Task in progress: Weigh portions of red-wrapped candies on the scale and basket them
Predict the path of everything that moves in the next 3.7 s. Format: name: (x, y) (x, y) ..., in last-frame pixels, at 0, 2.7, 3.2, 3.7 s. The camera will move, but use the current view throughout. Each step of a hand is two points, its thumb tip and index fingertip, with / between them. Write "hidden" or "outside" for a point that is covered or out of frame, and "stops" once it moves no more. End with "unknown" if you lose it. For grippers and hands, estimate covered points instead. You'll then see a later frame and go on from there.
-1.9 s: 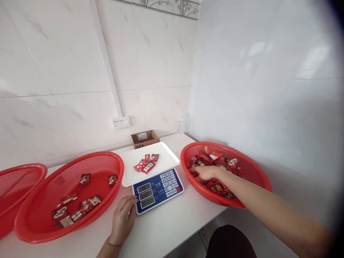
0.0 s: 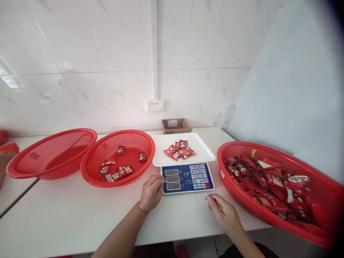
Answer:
red plastic basket: (118, 158) (118, 158) (123, 156) (113, 177)
left hand: (161, 182)/(167, 182) (180, 135)/(175, 126) (106, 153)/(91, 139) (85, 164)/(83, 161)

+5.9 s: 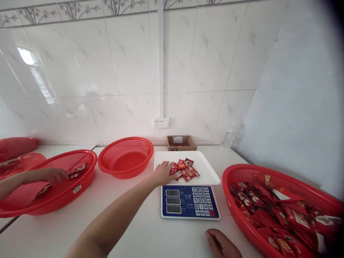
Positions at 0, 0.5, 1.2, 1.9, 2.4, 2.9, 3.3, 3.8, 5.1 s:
bunch of red-wrapped candies: (178, 170) (178, 172) (183, 170) (183, 170) (186, 167) (169, 155) (127, 164) stops
left hand: (179, 178)/(175, 165) (179, 174)/(179, 166) (159, 158)/(157, 153) (147, 155)/(148, 152) (183, 171)/(185, 164) (171, 156)/(170, 156) (166, 159)/(162, 151) (201, 174)/(196, 168) (178, 226)/(183, 217)

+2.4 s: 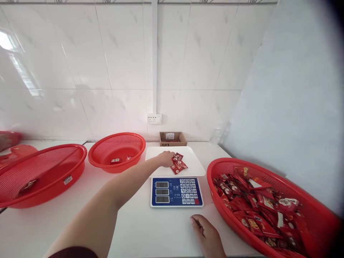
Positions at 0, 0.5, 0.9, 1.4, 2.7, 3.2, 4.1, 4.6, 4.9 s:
bunch of red-wrapped candies: (175, 159) (160, 149) (119, 157) stops
handful of small red candies: hidden hidden hidden hidden hidden (231, 180) (244, 178) (191, 158) (173, 156)
left hand: (173, 163)/(175, 157) (162, 150)/(161, 149) (157, 152)/(154, 145) (188, 166)/(184, 161) (164, 210)/(169, 202) (165, 207)/(170, 201) (164, 204)/(168, 199) (162, 202)/(167, 200) (157, 197)/(161, 195)
right hand: (192, 218)/(190, 222) (192, 221)/(190, 224) (191, 220)/(189, 224) (192, 220)/(190, 224) (228, 207)/(221, 199) (228, 185)/(224, 179) (240, 180)/(236, 174) (190, 155)/(189, 151) (177, 152)/(177, 146)

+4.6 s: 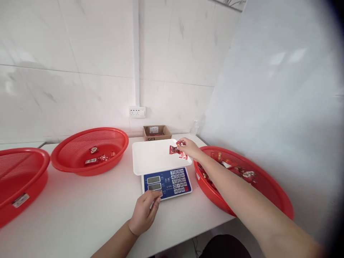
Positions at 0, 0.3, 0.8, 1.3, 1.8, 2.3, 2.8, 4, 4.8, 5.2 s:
handful of small red candies: (179, 150) (160, 150) (155, 150) (158, 150) (160, 151) (162, 157) stops
large red snack packet: hidden hidden hidden hidden hidden hidden hidden (183, 151) (165, 154) (169, 157)
left hand: (158, 200)/(162, 196) (152, 195)/(156, 192) (154, 197)/(159, 194) (156, 199)/(161, 195) (155, 196)/(159, 194) (156, 197)/(160, 195) (163, 203)/(165, 199) (157, 197)/(160, 195) (156, 197)/(161, 195) (164, 212)/(166, 205)
right hand: (178, 147)/(177, 144) (165, 146)/(164, 140) (158, 155)/(156, 148) (160, 157)/(160, 150) (149, 162)/(148, 156) (170, 156)/(167, 150) (237, 183)/(231, 167) (188, 154)/(180, 141) (160, 149)/(162, 146) (182, 187)/(179, 184)

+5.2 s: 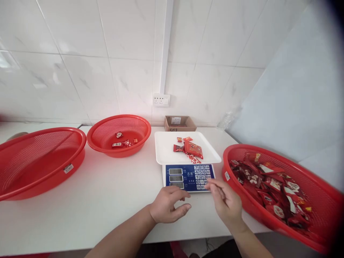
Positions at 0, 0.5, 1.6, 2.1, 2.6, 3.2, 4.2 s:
red plastic basket: (39, 162) (39, 162) (39, 162) (39, 162) (39, 162) (130, 141) (127, 142)
red plastic basket: (119, 135) (119, 135) hidden (30, 219) (0, 206) stops
large red snack packet: (194, 149) (194, 149) (194, 149) (194, 149) (194, 149) (194, 149) (141, 136)
right hand: (211, 185)/(206, 181) (200, 203)/(196, 203) (201, 206)/(196, 205) stops

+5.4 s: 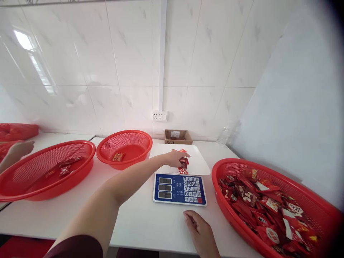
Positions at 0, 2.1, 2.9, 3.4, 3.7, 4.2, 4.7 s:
handful of small red candies: (183, 162) (129, 154) stops
handful of red candy packets: hidden hidden hidden hidden hidden (244, 187) (252, 179)
left hand: (180, 167)/(190, 159) (175, 148)/(173, 147) (160, 167)/(162, 163) (192, 232)/(195, 235) (186, 221)/(190, 224) stops
right hand: (185, 215)/(182, 217) (185, 215)/(183, 216) (221, 206)/(214, 194) unknown

